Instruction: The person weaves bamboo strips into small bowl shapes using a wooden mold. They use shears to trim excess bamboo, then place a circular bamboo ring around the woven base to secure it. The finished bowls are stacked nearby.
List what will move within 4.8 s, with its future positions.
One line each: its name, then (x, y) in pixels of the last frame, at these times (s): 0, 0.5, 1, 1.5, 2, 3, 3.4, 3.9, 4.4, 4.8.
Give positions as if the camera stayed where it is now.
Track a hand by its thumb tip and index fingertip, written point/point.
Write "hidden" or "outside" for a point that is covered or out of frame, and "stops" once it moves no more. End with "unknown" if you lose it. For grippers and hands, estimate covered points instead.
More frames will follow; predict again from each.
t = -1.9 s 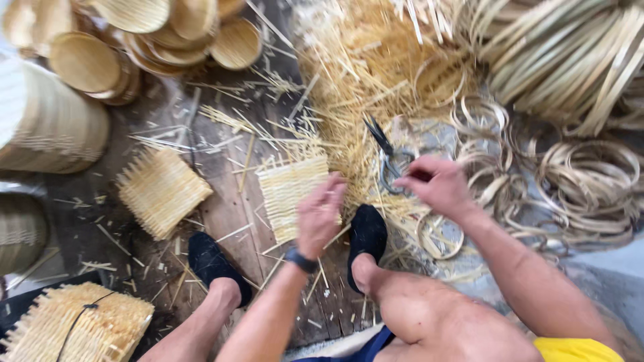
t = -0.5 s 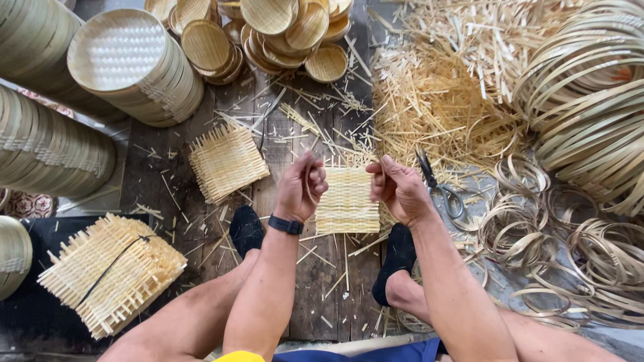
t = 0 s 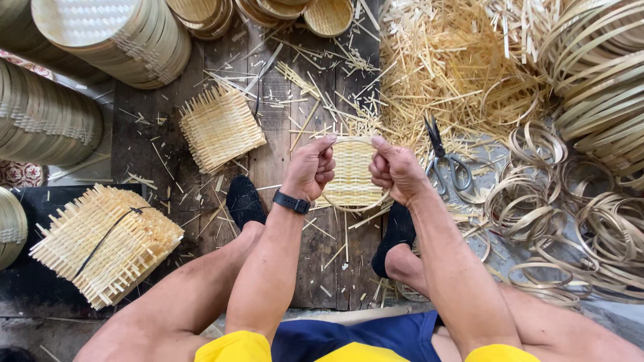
metal shears: (445, 161) (445, 161) (445, 161) (445, 161) (445, 161) (445, 161) (445, 161) (444, 158) (443, 176) (410, 185)
round wooden mold: hidden hidden hidden hidden hidden hidden hidden (359, 157) (364, 135) (362, 143)
woven bamboo mat: (351, 173) (351, 173) (351, 173) (351, 173) (351, 173) (357, 166) (355, 170) (361, 161) (365, 144) (364, 153)
thin bamboo ring: (354, 176) (351, 166) (352, 168) (351, 169) (350, 168) (359, 162) (357, 165) hidden hidden hidden
left hand: (329, 136)/(322, 152) (326, 161)/(324, 158) (328, 164)/(324, 159) (327, 165)/(323, 159) (327, 166)/(323, 162) (362, 134)/(357, 135) (362, 145)/(359, 136) (363, 186)/(368, 174) (373, 154)/(374, 134) (375, 157)/(354, 127)
right hand: (379, 140)/(384, 166) (374, 160)/(377, 155) (377, 164)/(380, 160) (375, 165)/(378, 161) (373, 164)/(376, 160) (374, 143)/(377, 152) (402, 131)/(407, 138) (449, 176)/(463, 165) (437, 183)/(445, 180) (412, 181)/(428, 174)

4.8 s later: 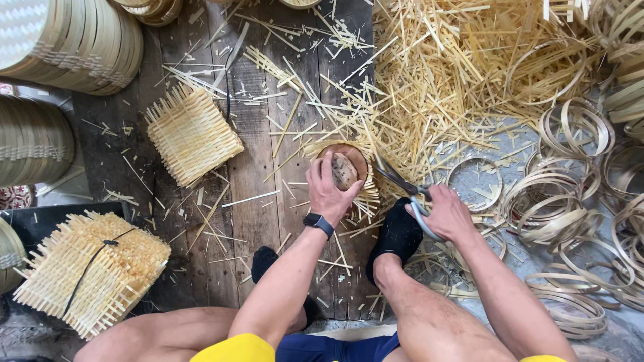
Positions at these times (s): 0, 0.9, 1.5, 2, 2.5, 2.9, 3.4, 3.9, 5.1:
metal shears: (411, 191) (396, 170) (400, 170) (400, 170) (393, 164) (392, 165) (390, 162) (394, 164) (442, 147)
round wooden mold: (342, 169) (351, 170) (346, 173) (342, 173) (341, 170) (343, 171) (345, 173) (350, 176) (354, 180)
woven bamboo mat: (350, 170) (348, 156) (348, 153) (340, 153) (342, 146) (354, 142) hidden hidden hidden
left hand: (359, 185)/(331, 151) (352, 189)/(354, 148) (340, 186)/(347, 155) (356, 184)/(326, 154) (356, 186)/(341, 152) (351, 187)/(340, 155) (339, 191)/(354, 163) (354, 197)/(367, 176) (348, 160)/(344, 149)
right hand: (407, 207)/(428, 194) (409, 178)/(425, 170) (412, 174)/(424, 169) (411, 178)/(426, 168) (402, 177)/(417, 162) (419, 169)/(419, 161) (404, 173)/(417, 160) (407, 172)/(421, 161) (377, 167)/(379, 159)

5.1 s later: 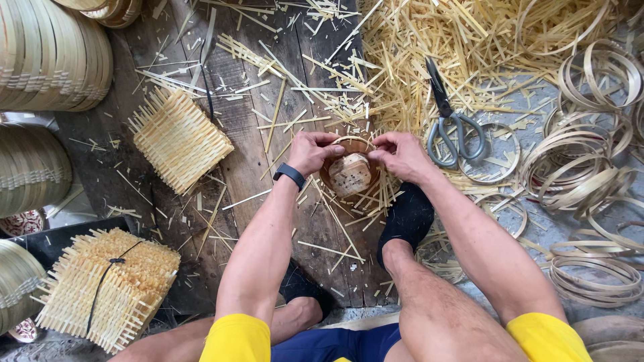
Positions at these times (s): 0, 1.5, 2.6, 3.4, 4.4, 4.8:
round wooden mold: (350, 171) (342, 178) (335, 160) (371, 173) (324, 173) (321, 174)
woven bamboo mat: (181, 140) (181, 140) (181, 140) (181, 140) (165, 141) (125, 135)
thin bamboo ring: (350, 167) (342, 173) (335, 160) (297, 166) hidden hidden
left hand: (341, 150)/(336, 137) (324, 158)/(324, 149) (316, 175)/(319, 167) (271, 127)/(279, 130) (190, 177)/(166, 156) (134, 168)/(129, 165)
right hand: (374, 154)/(375, 145) (379, 155)/(379, 141) (360, 173)/(362, 174) (396, 185)/(378, 166) (358, 181)/(355, 183) (362, 177)/(357, 176)

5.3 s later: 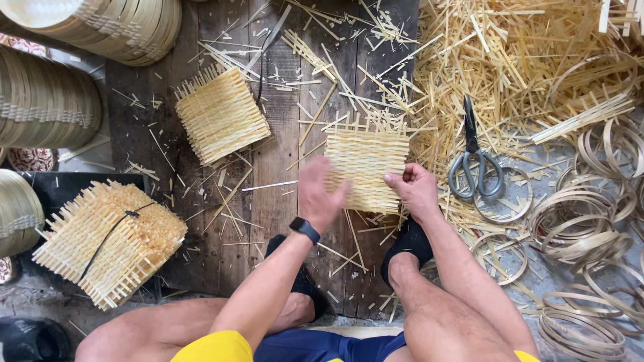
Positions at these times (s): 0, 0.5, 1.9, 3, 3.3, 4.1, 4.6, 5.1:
thin bamboo ring: hidden hidden outside (347, 272) (346, 263) (359, 179) stops
left hand: (344, 183)/(327, 170) (344, 172)/(336, 167) (433, 334)/(438, 346) (316, 218)/(315, 233) (326, 211)/(308, 223) (330, 174)/(326, 173) (334, 179)/(329, 171) (333, 174)/(327, 171)
right hand: (386, 177)/(392, 174) (417, 172)/(425, 165) outside (393, 232)/(381, 255) (372, 217)/(392, 247) (389, 177)/(393, 165) (392, 178)/(396, 175) (389, 178)/(393, 173)

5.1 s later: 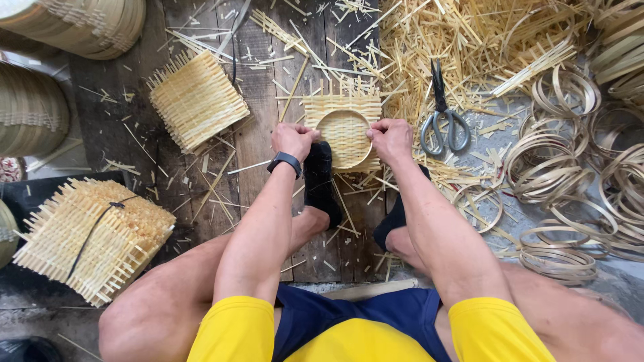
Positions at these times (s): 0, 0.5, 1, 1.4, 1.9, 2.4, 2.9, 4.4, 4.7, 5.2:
metal shears: (442, 113) (442, 113) (442, 113) (442, 113) (442, 113) (442, 113) (442, 113) (417, 143) (403, 139) (404, 135)
round wooden mold: hidden hidden hidden hidden hidden hidden (359, 114) (356, 118) (363, 121) (368, 124)
woven bamboo mat: (342, 132) (342, 132) (348, 131) (347, 130) (344, 129) (338, 137) (377, 118) (363, 126) (361, 134) (366, 146)
left hand: (316, 135)/(310, 134) (314, 131)/(309, 128) (344, 102)/(343, 99) (342, 97)/(340, 96) (341, 89)/(334, 92) (319, 110)/(314, 117) (353, 143)/(356, 132) (358, 134)/(347, 104) (367, 135)/(352, 103) (357, 138)/(367, 104)
right hand: (369, 132)/(372, 127) (367, 123)/(371, 119) (339, 156)/(340, 164) (363, 110)/(368, 119) (351, 93)/(359, 99) (326, 95)/(335, 99) (514, 133)/(518, 133) (405, 154)/(419, 155) (409, 142)/(433, 130) (422, 131)/(435, 126)

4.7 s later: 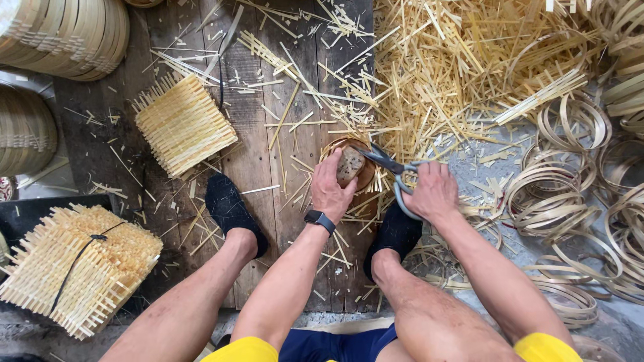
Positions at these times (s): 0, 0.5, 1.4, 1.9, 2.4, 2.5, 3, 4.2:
metal shears: (397, 169) (400, 163) (395, 162) (403, 161) (403, 161) (400, 159) (397, 157) (411, 154)
woven bamboo mat: (349, 173) (355, 187) (336, 155) (343, 150) (348, 148) (352, 145) hidden hidden
left hand: (354, 180)/(337, 149) (342, 183)/(353, 151) (357, 187)/(342, 151) (347, 194)/(348, 155) (341, 192)/(356, 162) (341, 192)/(360, 165) (360, 191)/(358, 157) (349, 192)/(369, 165)
right hand: (399, 184)/(426, 172) (414, 171)/(429, 165) (406, 174)/(424, 164) (414, 169)/(427, 162) (419, 170)/(430, 163) (416, 169)/(426, 160) (410, 166)/(426, 158) (415, 171)/(434, 162)

